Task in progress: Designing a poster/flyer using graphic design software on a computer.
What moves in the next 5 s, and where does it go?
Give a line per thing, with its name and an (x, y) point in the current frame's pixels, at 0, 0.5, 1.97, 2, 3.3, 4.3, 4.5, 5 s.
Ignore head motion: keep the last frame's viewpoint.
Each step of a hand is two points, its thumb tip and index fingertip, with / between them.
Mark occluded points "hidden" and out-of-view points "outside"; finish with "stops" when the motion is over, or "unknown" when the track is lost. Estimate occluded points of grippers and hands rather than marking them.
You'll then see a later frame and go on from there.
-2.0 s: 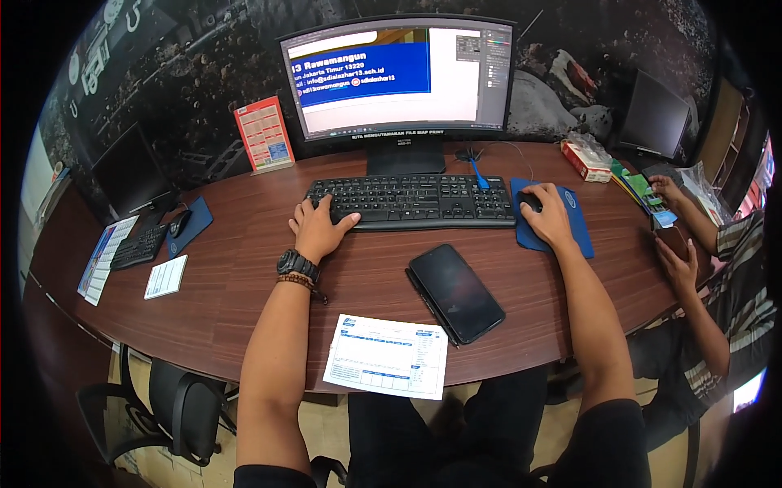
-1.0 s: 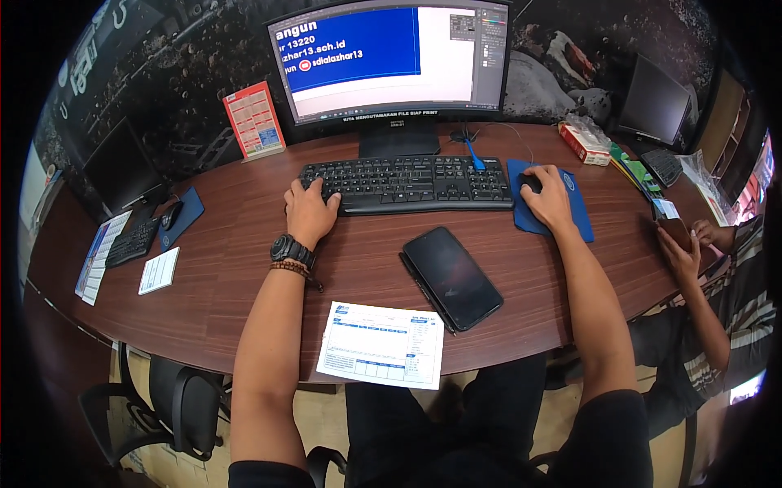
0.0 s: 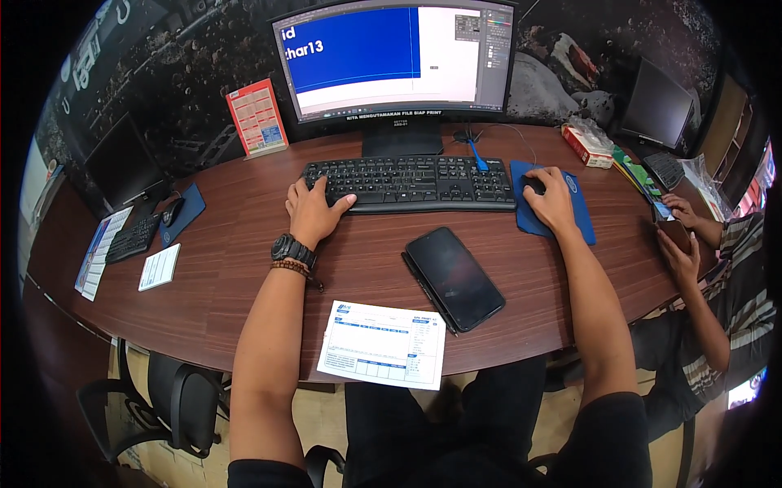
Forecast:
black computer mouse: (535, 185) (537, 186) (548, 194) (548, 195) (532, 184) (537, 186) (535, 186) (539, 191)
left hand: (352, 199)/(322, 179) (353, 199)/(323, 179) (359, 199)/(331, 179) (357, 200)/(329, 180) (363, 183)/(323, 166) (349, 202)/(301, 187) (349, 203)/(302, 194) (353, 198)/(313, 183)
right hand: (530, 188)/(531, 175) (530, 189)/(532, 174) (505, 185)/(503, 172) (494, 188)/(493, 174) (522, 183)/(529, 172) (528, 186)/(529, 175) (527, 185)/(529, 174) (436, 172)/(433, 161)

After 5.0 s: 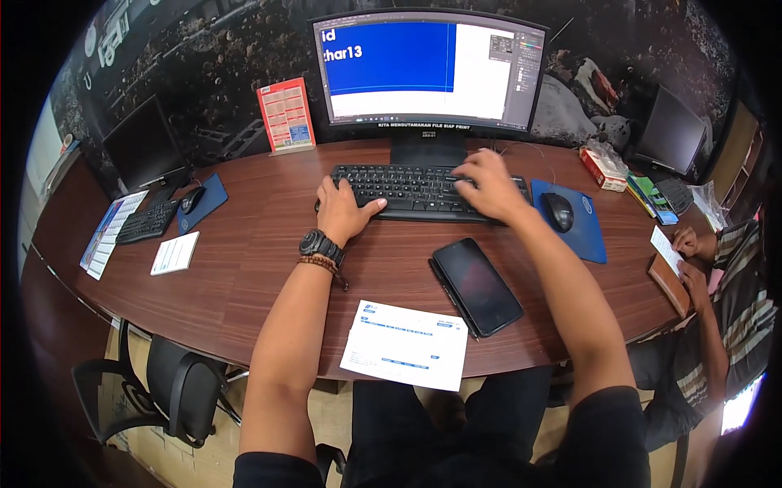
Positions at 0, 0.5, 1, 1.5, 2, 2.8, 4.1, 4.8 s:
left hand: (380, 203)/(341, 185) (377, 200)/(343, 186) (369, 199)/(342, 185) (366, 197)/(356, 189) (363, 198)/(345, 182) (372, 205)/(340, 183) (373, 208)/(330, 198) (366, 202)/(334, 189)
right hand: (462, 186)/(459, 174) (445, 178)/(441, 168) (545, 207)/(548, 194) (540, 204)/(542, 192) (540, 203)/(545, 192) (547, 209)/(549, 196) (544, 201)/(547, 191) (543, 201)/(548, 189)

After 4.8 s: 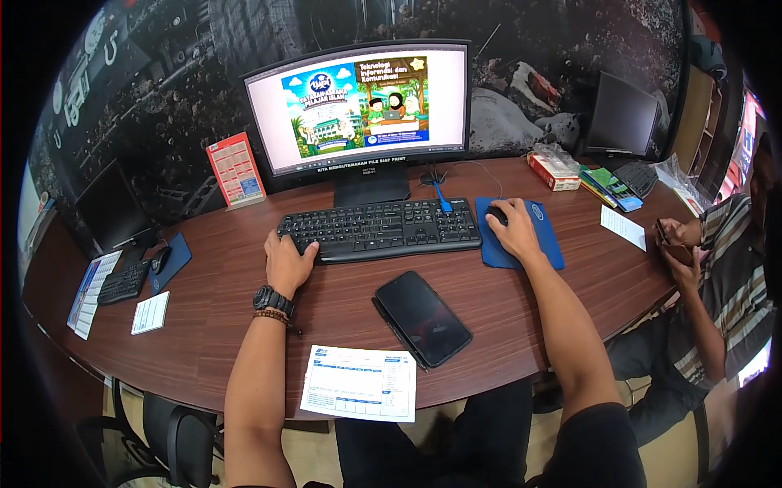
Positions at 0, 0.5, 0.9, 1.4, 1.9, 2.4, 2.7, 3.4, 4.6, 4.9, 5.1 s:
right hand: (490, 217)/(495, 204) (492, 219)/(496, 205) (491, 219)/(496, 205) (493, 220)/(496, 206) (495, 222)/(495, 208) (495, 221)/(497, 206) (495, 221)/(496, 206) (493, 220)/(496, 206) (440, 242)/(434, 231) (446, 238)/(440, 228) (446, 237)/(441, 226)

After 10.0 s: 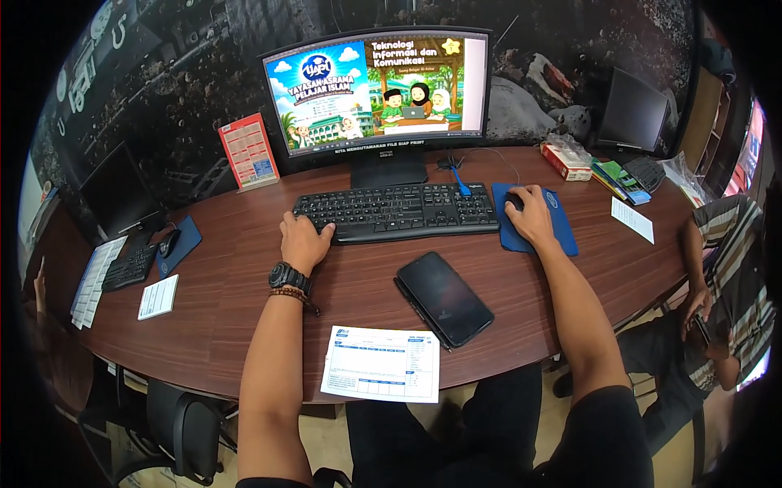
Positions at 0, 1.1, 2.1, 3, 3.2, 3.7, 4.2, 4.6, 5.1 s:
left hand: (331, 228)/(307, 228) (336, 226)/(331, 218) (344, 231)/(301, 227) (343, 231)/(301, 228) (342, 231)/(301, 229) (343, 231)/(301, 229) (352, 229)/(319, 214) (360, 224)/(336, 211) (344, 224)/(335, 218)

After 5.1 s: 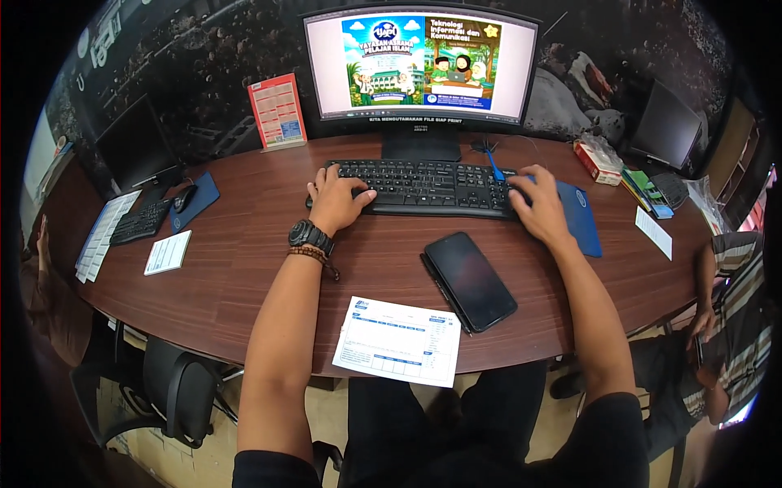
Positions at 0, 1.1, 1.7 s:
right hand: (512, 197)/(512, 182) (478, 221)/(472, 198) (510, 202)/(507, 188)

